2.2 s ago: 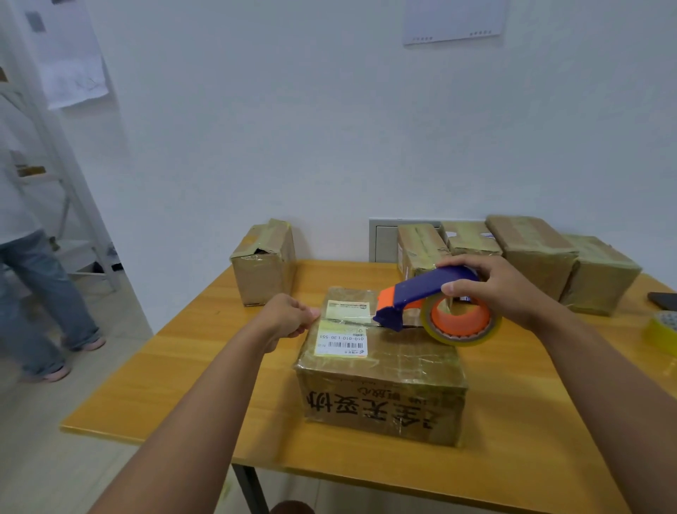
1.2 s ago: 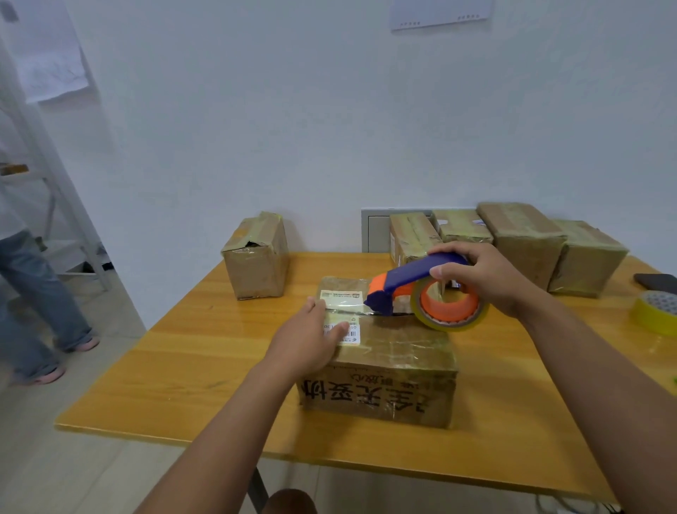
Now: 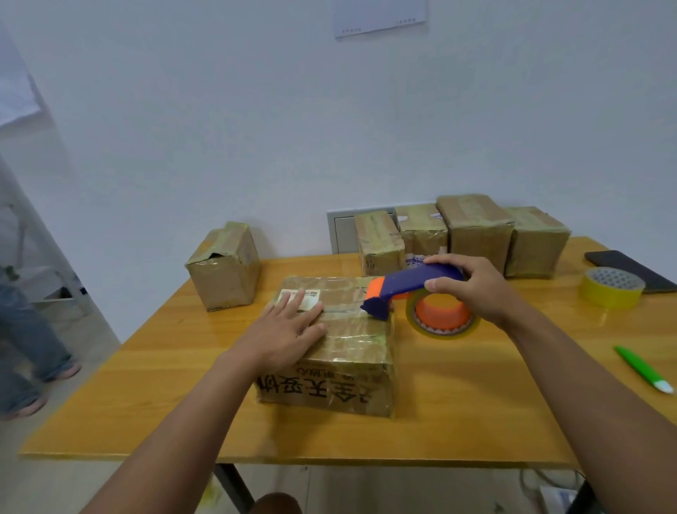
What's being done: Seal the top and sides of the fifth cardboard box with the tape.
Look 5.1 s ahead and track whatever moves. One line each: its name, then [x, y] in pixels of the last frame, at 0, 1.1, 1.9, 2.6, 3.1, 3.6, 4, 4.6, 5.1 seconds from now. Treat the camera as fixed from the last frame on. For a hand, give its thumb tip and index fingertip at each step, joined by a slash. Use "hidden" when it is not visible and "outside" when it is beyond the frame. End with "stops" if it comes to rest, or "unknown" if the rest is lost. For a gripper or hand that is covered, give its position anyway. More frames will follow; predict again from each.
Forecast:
cardboard box with white labels and black Chinese lettering: [328, 344] [308, 338] [306, 334] [303, 336] [299, 341] [307, 343] [313, 338] stops
blue and orange tape dispenser: [425, 297] [464, 314] [454, 304] [432, 273] [349, 266] [322, 275] [323, 273] [321, 268] [312, 274]
left hand: [324, 325]/[324, 300] [363, 336]/[358, 299] [369, 315]/[370, 311] [373, 311]/[361, 284] [318, 311]/[309, 301] [286, 315]/[272, 305] [288, 313]/[273, 305] [292, 313]/[270, 295] [252, 248]/[272, 272]
right hand: [427, 283]/[420, 261] [466, 306]/[456, 278] [450, 285]/[463, 270] [436, 253]/[451, 238] [353, 245]/[366, 229] [323, 262]/[336, 244] [327, 257]/[344, 234] [324, 261]/[344, 241] [328, 264]/[332, 243]

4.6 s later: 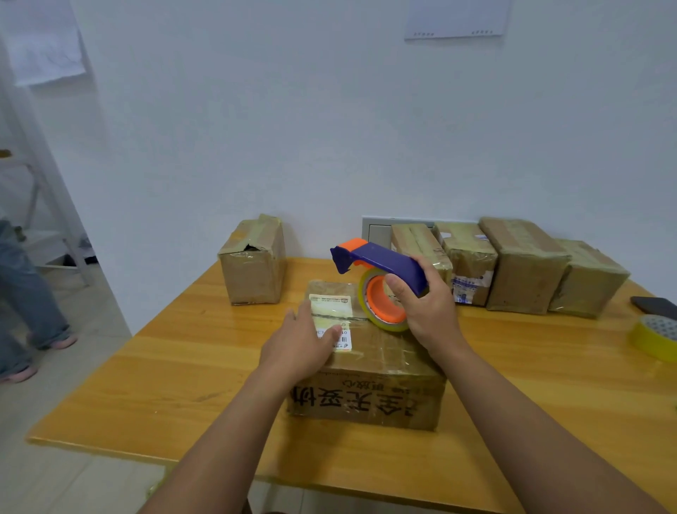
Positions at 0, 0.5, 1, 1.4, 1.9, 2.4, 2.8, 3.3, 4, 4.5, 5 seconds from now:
cardboard box with white labels and black Chinese lettering: [367, 353] [367, 353] [367, 353] [367, 353] [368, 359] [365, 362] [354, 358] [365, 350] [360, 347] stops
blue and orange tape dispenser: [382, 281] [376, 287] [372, 292] [369, 296] [381, 297] [366, 299] [363, 296] [375, 300] [436, 310] [438, 329] [439, 338]
left hand: [340, 323]/[313, 300] [313, 250]/[328, 277] [319, 281]/[324, 282] [307, 287]/[313, 289] [318, 303]/[322, 309] [310, 289]/[314, 299] [299, 282]/[301, 290] [312, 303]/[314, 310] [292, 323]/[288, 330] [292, 338]/[287, 356] [290, 346]/[259, 352]
right hand: [391, 275]/[407, 255] [400, 280]/[399, 256] [391, 287]/[394, 260] [373, 290]/[388, 259] [399, 285]/[399, 261] [378, 294]/[393, 272] [370, 276]/[381, 260] [389, 282]/[389, 262] [451, 294]/[438, 265] [447, 314]/[435, 281] [443, 322]/[429, 287]

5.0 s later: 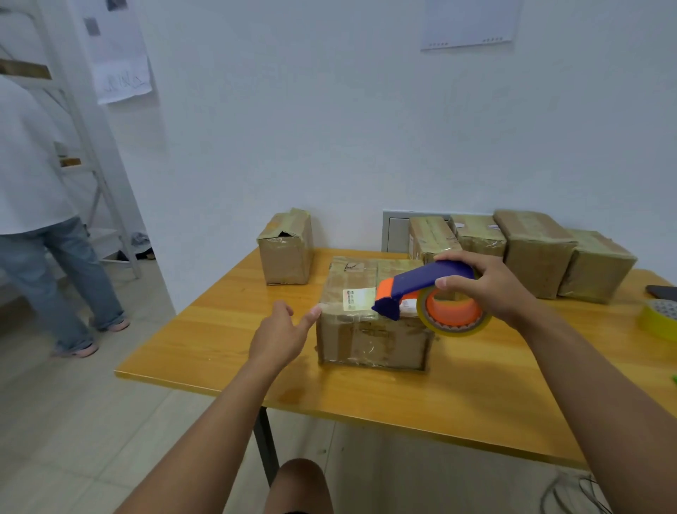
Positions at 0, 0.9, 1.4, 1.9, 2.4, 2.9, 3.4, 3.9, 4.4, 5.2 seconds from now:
blue and orange tape dispenser: [438, 296] [436, 295] [429, 296] [465, 303] [469, 318] [522, 334] [513, 331] [498, 296] [445, 255] [409, 263]
left hand: [317, 306]/[292, 313] [339, 333]/[332, 310] [341, 326]/[339, 294] [354, 324]/[356, 302] [392, 328]/[398, 301] [385, 330]/[410, 300] [393, 326]/[410, 299] [441, 323]/[412, 316] [440, 326]/[406, 323] [427, 323]/[411, 309]
right hand: [440, 280]/[431, 257] [438, 279]/[433, 257] [431, 278]/[429, 258] [465, 289]/[460, 265] [474, 309]/[469, 281] [527, 324]/[513, 293] [487, 318]/[484, 295] [496, 285]/[516, 268] [451, 245]/[470, 233] [414, 253]/[431, 239]

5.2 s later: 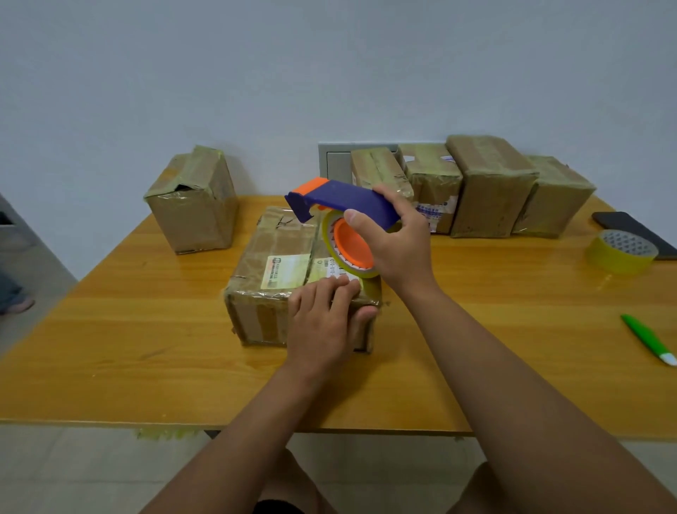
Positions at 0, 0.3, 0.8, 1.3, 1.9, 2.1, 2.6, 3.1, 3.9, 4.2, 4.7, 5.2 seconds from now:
cardboard box with white labels and black Chinese lettering: [304, 281] [304, 281] [304, 281] [304, 281] [304, 281] [304, 281] [304, 281] [304, 281] [304, 281] [307, 279] [321, 283] [278, 277]
blue and orange tape dispenser: [346, 223] [344, 224] [344, 226] [340, 227] [340, 227] [342, 227] [342, 227] [343, 227] [341, 224] [400, 202] [407, 192] [386, 202]
left hand: [373, 302]/[353, 281] [376, 303]/[353, 282] [331, 296]/[321, 277] [311, 296]/[295, 282] [261, 293]/[256, 278] [255, 295]/[256, 275] [234, 293]/[240, 276] [227, 300]/[221, 279] [342, 302]/[317, 273] [384, 293]/[357, 297] [313, 316]/[321, 298] [382, 277]/[335, 257]
right hand: [351, 210]/[374, 186] [350, 209]/[371, 186] [347, 206]/[365, 185] [341, 206]/[360, 185] [345, 205]/[363, 184] [345, 205]/[361, 184] [345, 205]/[361, 183] [347, 205]/[363, 184] [344, 204]/[362, 186] [417, 180]/[431, 171] [425, 169]/[444, 159] [402, 181]/[421, 167]

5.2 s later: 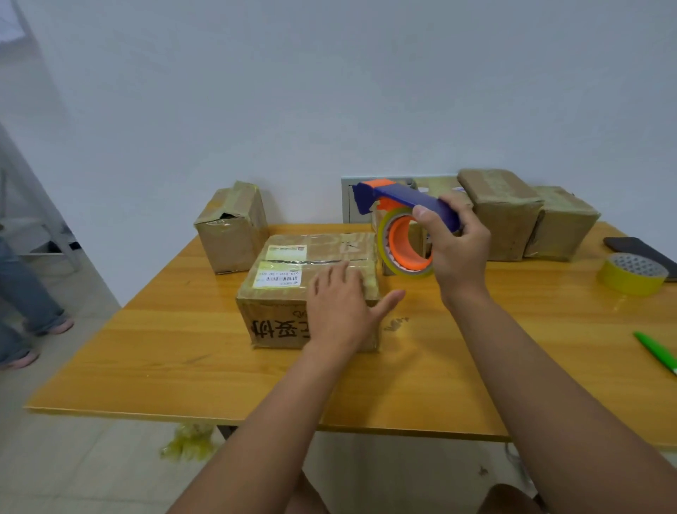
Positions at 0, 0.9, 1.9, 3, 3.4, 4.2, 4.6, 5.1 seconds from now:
cardboard box with white labels and black Chinese lettering: [310, 290] [345, 292] [328, 294] stops
blue and orange tape dispenser: [405, 225] [361, 236] [354, 262] [383, 269] [372, 271] [368, 271] [360, 272] [414, 285]
left hand: [402, 289]/[360, 274] [302, 305]/[308, 287] [272, 227]/[301, 254] [266, 282]/[261, 301] [265, 280]/[256, 296] [288, 305]/[295, 290] [290, 316]/[292, 286] [321, 312]/[318, 280]
right hand: [418, 207]/[433, 196] [373, 219]/[386, 199] [379, 243]/[369, 223] [388, 252]/[378, 223] [374, 260]/[365, 227] [361, 259]/[363, 230] [351, 258]/[352, 231] [413, 276]/[409, 244]

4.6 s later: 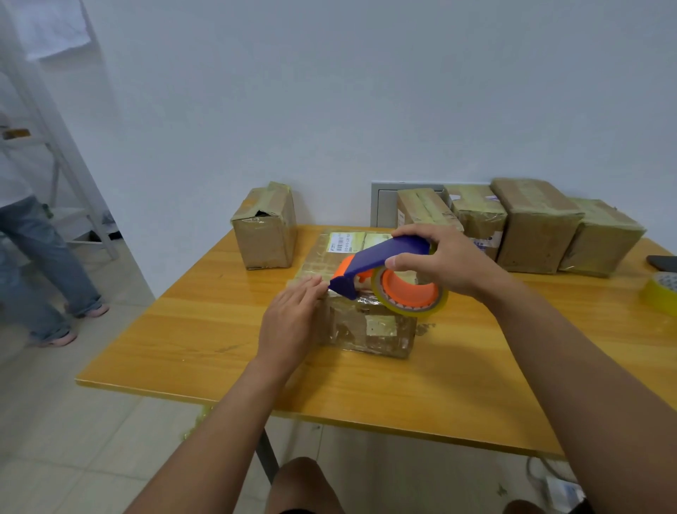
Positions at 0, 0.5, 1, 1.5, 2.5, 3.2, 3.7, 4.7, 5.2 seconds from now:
blue and orange tape dispenser: [394, 273] [448, 290] [451, 294] [524, 309] [484, 251] [436, 237] [423, 237] [397, 245] [393, 249]
left hand: [319, 313]/[324, 284] [351, 311]/[349, 280] [382, 312]/[373, 286] [378, 313]/[382, 287] [426, 293]/[402, 296] [423, 300]/[397, 301] [403, 299]/[398, 295] [371, 296]/[360, 283] [354, 302]/[347, 289]
right hand: [386, 260]/[387, 234] [448, 280]/[444, 249] [449, 285]/[448, 256] [520, 303]/[504, 272] [480, 235]/[501, 209] [435, 222]/[455, 202] [426, 222]/[444, 207] [402, 229]/[421, 213] [397, 231]/[416, 213]

